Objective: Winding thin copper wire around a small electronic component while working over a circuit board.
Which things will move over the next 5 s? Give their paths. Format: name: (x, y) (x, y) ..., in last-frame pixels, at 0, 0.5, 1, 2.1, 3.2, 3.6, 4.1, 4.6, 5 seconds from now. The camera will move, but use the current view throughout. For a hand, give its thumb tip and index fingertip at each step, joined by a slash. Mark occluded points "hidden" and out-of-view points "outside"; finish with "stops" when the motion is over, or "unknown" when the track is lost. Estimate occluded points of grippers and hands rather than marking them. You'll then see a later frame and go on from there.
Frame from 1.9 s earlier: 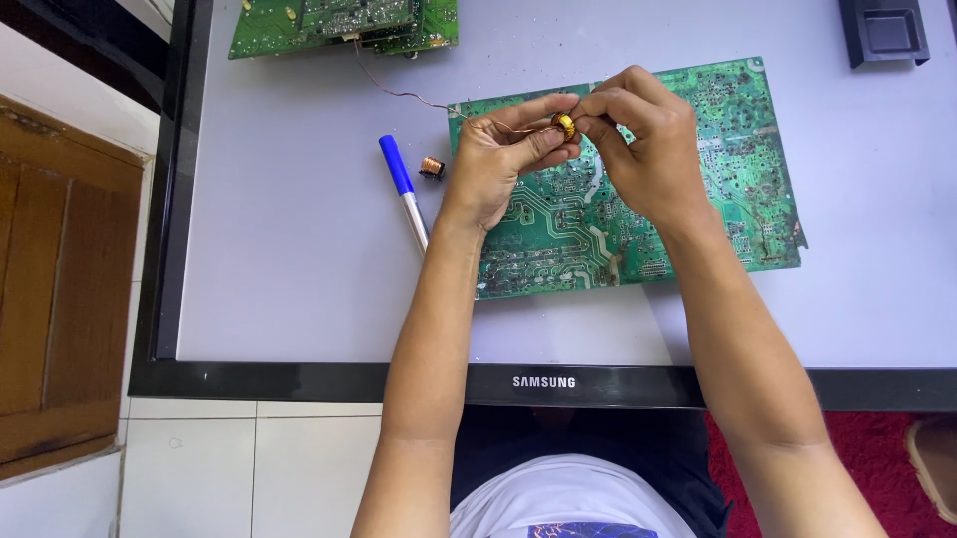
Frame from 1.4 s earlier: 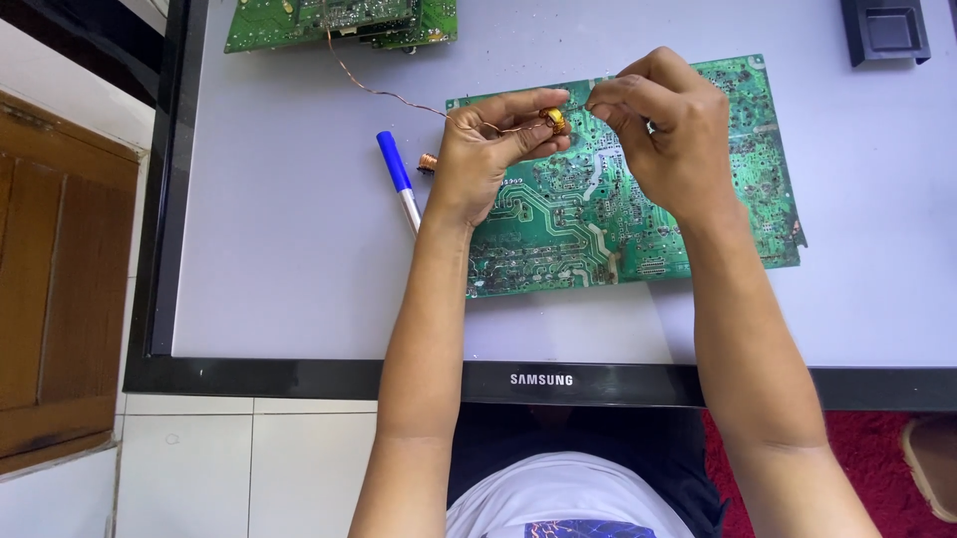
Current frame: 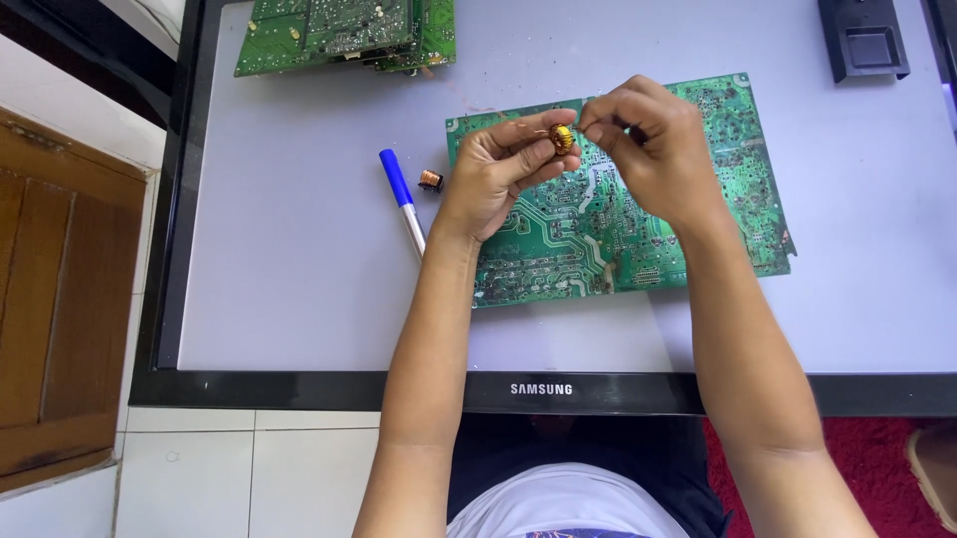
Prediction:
small yellow toroid coil: (561, 139) (562, 140) (539, 127) (543, 127) (546, 117) (545, 110) (508, 102) (537, 115) (522, 105)
thin copper wire: (538, 134) (538, 132) (557, 128) (563, 117) (527, 143) (533, 140) (548, 136) (574, 115) (549, 84)
left hand: (553, 148)/(567, 116) (550, 149)/(565, 123) (528, 133)/(540, 109) (535, 133)/(551, 111) (541, 128)/(545, 106) (540, 121)/(539, 100) (505, 111)/(502, 92) (534, 123)/(534, 105) (520, 112)/(518, 96)
right hand: (591, 126)/(582, 126) (573, 136)/(569, 131) (584, 125)/(581, 123) (602, 110)/(590, 108) (577, 107)/(588, 78) (514, 161)/(507, 151) (583, 127)/(577, 155) (633, 101)/(644, 127) (610, 114)/(582, 97)

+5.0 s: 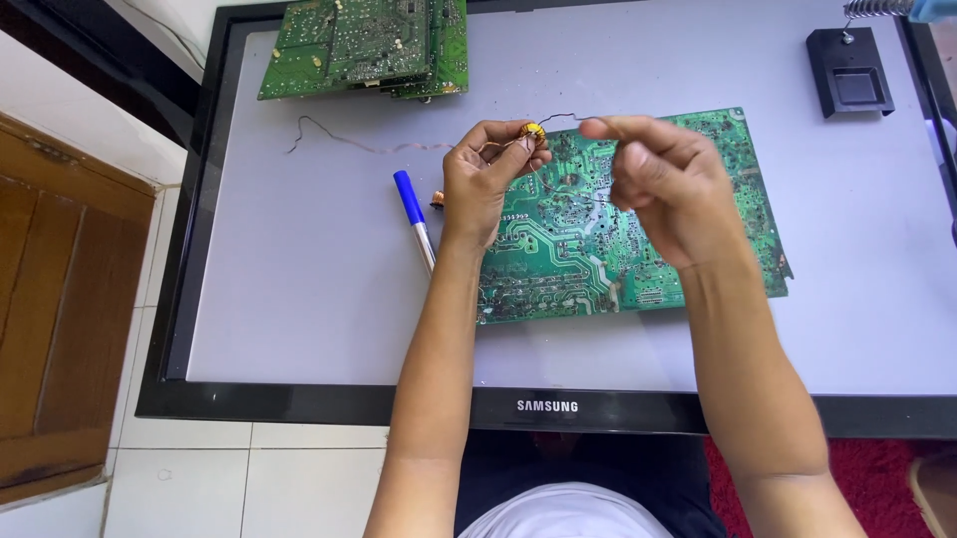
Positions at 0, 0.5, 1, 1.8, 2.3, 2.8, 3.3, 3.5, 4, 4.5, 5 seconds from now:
small yellow toroid coil: (534, 133) (531, 133) (552, 153) (560, 148) (570, 150) (576, 153) (559, 141) (568, 143) (556, 141) (575, 151) (516, 122)
thin copper wire: (561, 115) (575, 105) (588, 134) (578, 134) (586, 151) (586, 153) (576, 139) (585, 145) (573, 143) (589, 150) (550, 117)
left hand: (532, 139)/(530, 125) (531, 141)/(529, 127) (546, 161)/(552, 138) (553, 155)/(563, 128) (578, 168)/(577, 128) (583, 168)/(588, 136) (565, 153)/(571, 124) (573, 155)/(581, 128) (562, 153)/(565, 121) (581, 164)/(591, 140) (518, 135)/(518, 105)
right hand: (620, 144)/(593, 128) (691, 101)/(626, 113) (675, 111)/(679, 114) (593, 143)/(586, 125) (601, 142)/(592, 144) (586, 148)/(587, 140) (596, 151)/(587, 136) (595, 144)/(595, 147) (596, 160)/(587, 149) (600, 144)/(590, 144) (657, 157)/(617, 135)

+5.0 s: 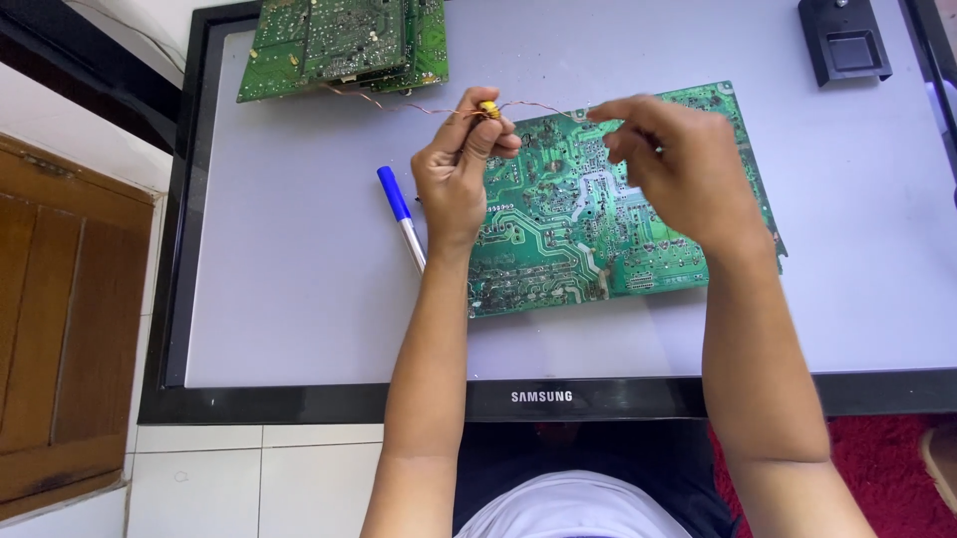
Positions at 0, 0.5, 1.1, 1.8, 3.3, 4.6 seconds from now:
small yellow toroid coil: (489, 111) (529, 126) (503, 112) (545, 127) (544, 132) (524, 137)
thin copper wire: (523, 103) (558, 133) (535, 121) (533, 135) (598, 91) (563, 110)
left hand: (492, 124)/(491, 93) (533, 142)/(540, 111) (514, 131)/(510, 97) (548, 142)/(548, 111) (545, 147)/(545, 108) (519, 139)/(540, 110)
right hand: (636, 138)/(594, 118) (585, 130)/(570, 135) (588, 135)/(590, 112) (565, 132)/(556, 133) (700, 63)/(693, 99) (595, 101)/(588, 93)

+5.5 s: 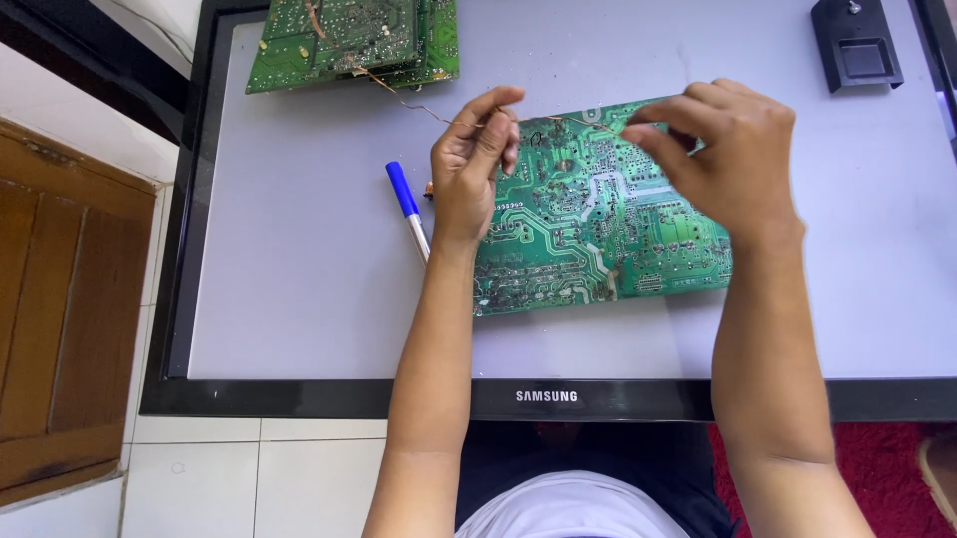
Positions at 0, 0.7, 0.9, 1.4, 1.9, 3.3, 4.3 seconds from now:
small yellow toroid coil: (505, 120) (500, 119) (515, 124) (505, 128) (525, 127) (564, 141) (557, 132)
thin copper wire: (553, 117) (585, 108) (590, 110) (587, 109) (579, 111) (580, 141) (577, 135)
left hand: (506, 121)/(518, 96) (496, 118)/(511, 96) (513, 124)/(532, 105) (509, 129)/(526, 113) (530, 131)/(542, 115) (574, 159)/(570, 128) (569, 153)/(561, 118)
right hand: (618, 128)/(636, 129) (719, 78)/(778, 116) (706, 76)/(770, 121) (726, 82)/(802, 135) (652, 113)/(653, 62) (602, 120)/(589, 133) (598, 122)/(592, 141)

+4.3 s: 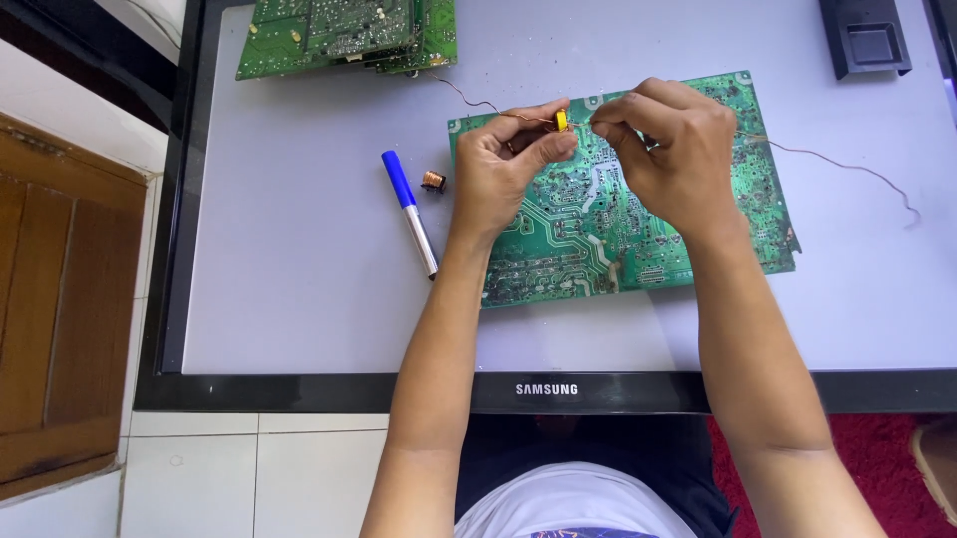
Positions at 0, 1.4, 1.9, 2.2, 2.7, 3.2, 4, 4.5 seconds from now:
small yellow toroid coil: (561, 121) (567, 126) (546, 115) (580, 128) (570, 120) (573, 122) (527, 95) (526, 97)
thin copper wire: (582, 124) (596, 113) (596, 104) (590, 134) (593, 105) (578, 105) (562, 67) (551, 112)
left hand: (573, 143)/(565, 105) (580, 146)/(570, 110) (560, 138)/(546, 100) (586, 148)/(578, 111) (581, 140)/(569, 107) (582, 142)/(567, 106) (531, 113)/(525, 77) (532, 113)/(522, 77)
right hand: (603, 110)/(597, 131) (662, 103)/(627, 105) (658, 93)/(655, 102) (608, 120)/(587, 122) (620, 90)/(623, 93) (592, 111)/(584, 112) (611, 92)/(627, 48) (617, 118)/(568, 124)

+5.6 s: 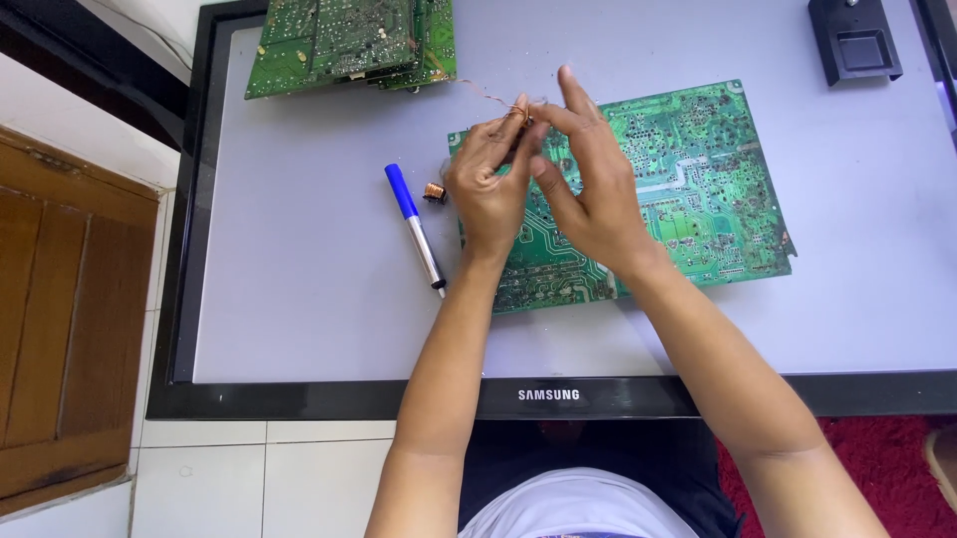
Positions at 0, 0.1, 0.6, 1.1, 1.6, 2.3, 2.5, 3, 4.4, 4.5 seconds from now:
small yellow toroid coil: (528, 117) (530, 118) (538, 124) (546, 131) (536, 126) (522, 121) (511, 118) (516, 118) (552, 135) (555, 137)
thin copper wire: (531, 114) (539, 119) (563, 132) (571, 127) (571, 112) (585, 94) (588, 53) (618, 70) (577, 123) (579, 128)
left hand: (538, 131)/(520, 101) (550, 140)/(537, 116) (558, 146)/(548, 115) (562, 153)/(550, 117) (551, 133)/(528, 112) (539, 130)/(515, 108) (528, 124)/(505, 110) (511, 126)/(510, 102) (559, 151)/(556, 111) (568, 154)/(562, 117)
right hand: (534, 158)/(533, 106) (531, 160)/(532, 103) (547, 155)/(529, 133) (534, 162)/(535, 144) (536, 171)/(544, 162) (593, 150)/(608, 140) (628, 134)/(655, 121) (808, 45)/(803, 31) (587, 118)/(582, 117) (589, 120)/(586, 122)

